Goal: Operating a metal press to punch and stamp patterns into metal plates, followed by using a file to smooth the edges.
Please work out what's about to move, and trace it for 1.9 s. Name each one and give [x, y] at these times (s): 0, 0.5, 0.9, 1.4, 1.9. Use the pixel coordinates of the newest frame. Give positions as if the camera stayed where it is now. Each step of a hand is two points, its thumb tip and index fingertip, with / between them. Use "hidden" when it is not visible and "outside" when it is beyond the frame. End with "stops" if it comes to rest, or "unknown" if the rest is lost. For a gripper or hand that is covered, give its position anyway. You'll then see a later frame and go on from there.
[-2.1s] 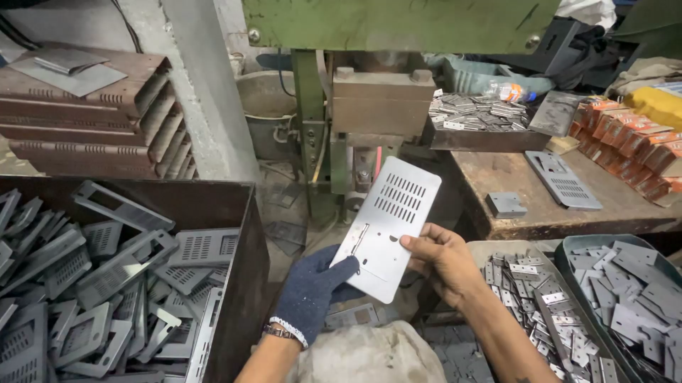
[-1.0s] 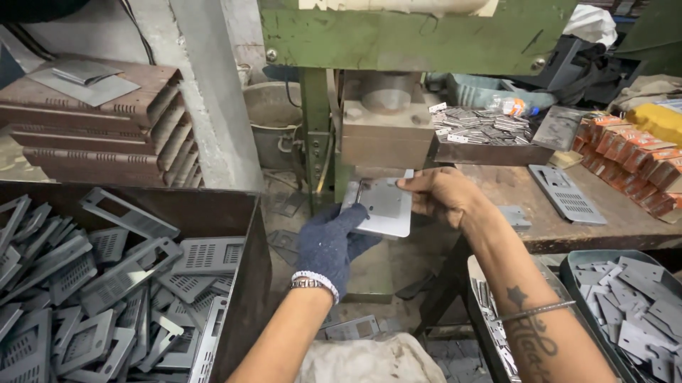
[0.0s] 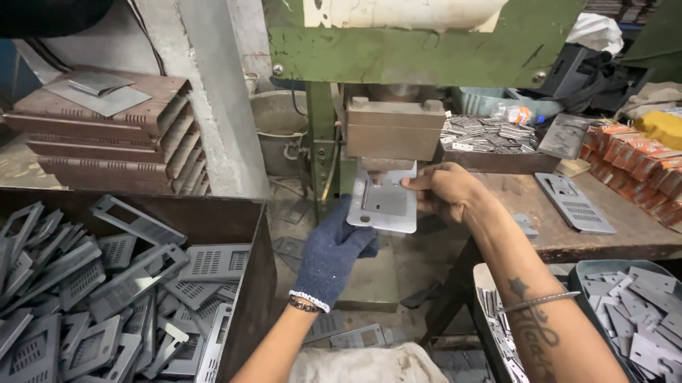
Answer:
left hand: [367, 230]/[356, 198] [374, 228]/[369, 202] [373, 229]/[365, 199] [377, 226]/[371, 201] [375, 221]/[358, 189]
right hand: [407, 179]/[410, 182] [409, 180]/[409, 181] [412, 179]/[416, 178] [412, 176]/[414, 178] [421, 170]/[418, 172]

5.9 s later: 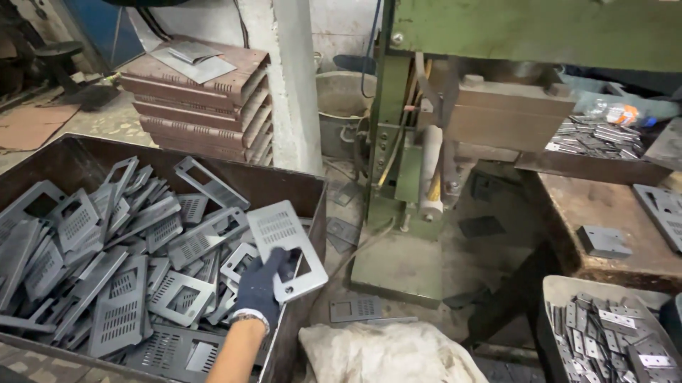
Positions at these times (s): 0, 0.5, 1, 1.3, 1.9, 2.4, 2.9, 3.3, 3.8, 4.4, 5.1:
gray vented metal plate: [286, 248] [308, 217] [375, 247] [396, 270] [418, 264] [411, 260] [401, 228] [406, 227] [406, 227] [405, 223] [411, 215]
small metal hinge: hidden hidden hidden [618, 367] [454, 285] [441, 290] [433, 253] [436, 256] [436, 255] [438, 253] [446, 241]
left hand: [278, 252]/[281, 249] [287, 210]/[299, 205] [363, 258]/[375, 246] [391, 291]/[396, 275] [423, 298]/[425, 283] [413, 288]/[415, 270] [401, 254]/[401, 239] [398, 250]/[404, 239] [396, 248]/[402, 241] [400, 251]/[405, 245] [407, 244]/[408, 232]

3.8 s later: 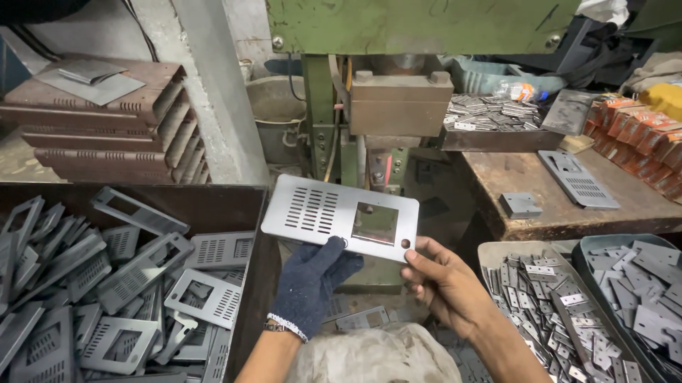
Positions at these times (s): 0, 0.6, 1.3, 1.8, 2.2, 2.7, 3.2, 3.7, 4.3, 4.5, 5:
gray vented metal plate: [341, 218] [339, 215] [343, 206] [348, 161] [348, 160] [349, 161] [357, 162] [363, 160] [359, 165] [354, 159] [336, 161]
small metal hinge: [372, 240] [374, 238] [379, 226] [383, 170] [383, 168] [387, 169] [390, 170] [394, 171] [386, 171] [383, 170] [367, 172]
left hand: [334, 241]/[340, 232] [337, 242]/[342, 236] [342, 234]/[343, 223] [349, 177]/[348, 171] [349, 176]/[348, 172] [313, 171]/[317, 167] [324, 173]/[324, 172] [324, 175]/[323, 176] [327, 173]/[331, 174] [318, 170]/[321, 172] [298, 169]/[303, 167]
right hand: [411, 251]/[406, 248] [414, 248]/[408, 243] [424, 232]/[415, 228] [424, 178]/[420, 175] [425, 175]/[421, 173] [425, 173]/[421, 175] [436, 176]/[432, 177] [440, 177]/[435, 179] [438, 180]/[435, 182] [427, 179]/[424, 180] [409, 178]/[406, 182]

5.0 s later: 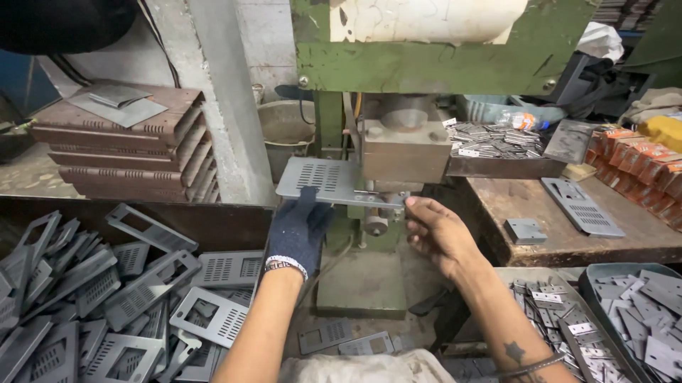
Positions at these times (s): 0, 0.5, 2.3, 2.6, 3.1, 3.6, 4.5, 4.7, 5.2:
gray vented metal plate: [343, 184] [336, 184] [376, 301] [405, 251] [409, 262] [407, 269] stops
small metal hinge: [373, 195] [365, 195] [352, 320] [381, 266] [385, 273] [380, 274] stops
small gray metal cover plate: hidden hidden [439, 228] [402, 278] [405, 282] [399, 290] stops
left hand: [307, 191]/[311, 189] [319, 194]/[321, 189] [338, 362]/[346, 348] [367, 287]/[378, 274] [372, 289]/[386, 281] [371, 292]/[378, 284] [369, 296]/[374, 286] [369, 295]/[374, 286] [357, 284]/[372, 284]
right hand: [413, 201]/[411, 204] [471, 233]/[465, 240] [446, 251]/[477, 228] [407, 307]/[428, 271] [440, 263]/[439, 255] [424, 281]/[429, 277] stops

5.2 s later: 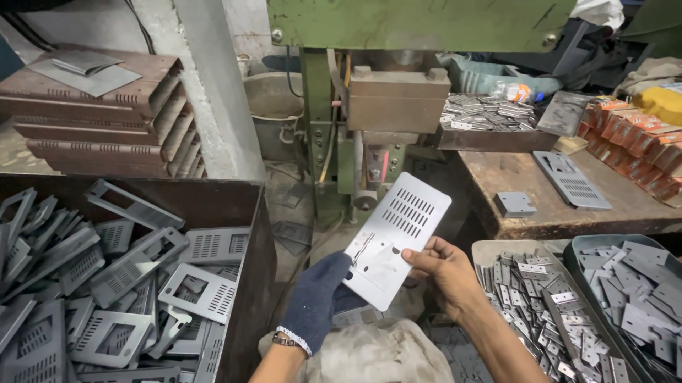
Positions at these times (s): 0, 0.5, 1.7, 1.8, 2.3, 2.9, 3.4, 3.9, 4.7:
gray vented metal plate: [394, 240] [395, 238] [401, 231] [404, 230] [410, 197] [386, 180] [383, 185] [385, 182] [388, 177]
small metal hinge: [363, 246] [366, 245] [372, 236] [374, 235] [380, 197] [365, 174] [365, 179] [368, 175] hidden
small gray metal cover plate: [384, 263] [385, 261] [392, 253] [394, 252] [402, 214] [387, 183] [388, 184] [393, 179] [395, 171]
left hand: [340, 255]/[356, 256] [354, 264]/[361, 253] [360, 256]/[365, 246] [362, 256]/[367, 245] [371, 221]/[376, 211] [363, 190]/[364, 184] [373, 209]/[368, 192] [378, 202]/[368, 175] [382, 191]/[361, 165]
right hand: [408, 253]/[413, 247] [410, 253]/[413, 246] [417, 247]/[422, 240] [420, 245]/[423, 237] [431, 203]/[432, 193] [411, 168]/[415, 164] [410, 169]/[419, 165] [413, 162]/[417, 157] [417, 152]/[418, 153]

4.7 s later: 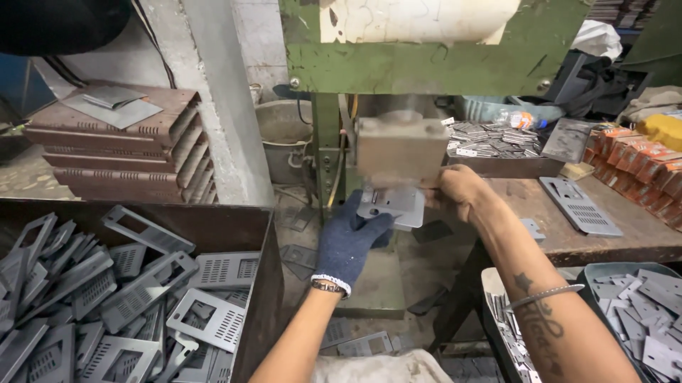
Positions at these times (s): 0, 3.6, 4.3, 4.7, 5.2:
gray vented metal plate: [207, 318] [293, 257] [356, 262] [357, 248] [353, 248]
small metal hinge: hidden hidden [402, 266] [387, 275] [388, 266]
left hand: [386, 219]/[366, 193] [311, 289]/[314, 261] [379, 305]/[382, 277] [373, 292]/[376, 277] [368, 279]/[366, 263]

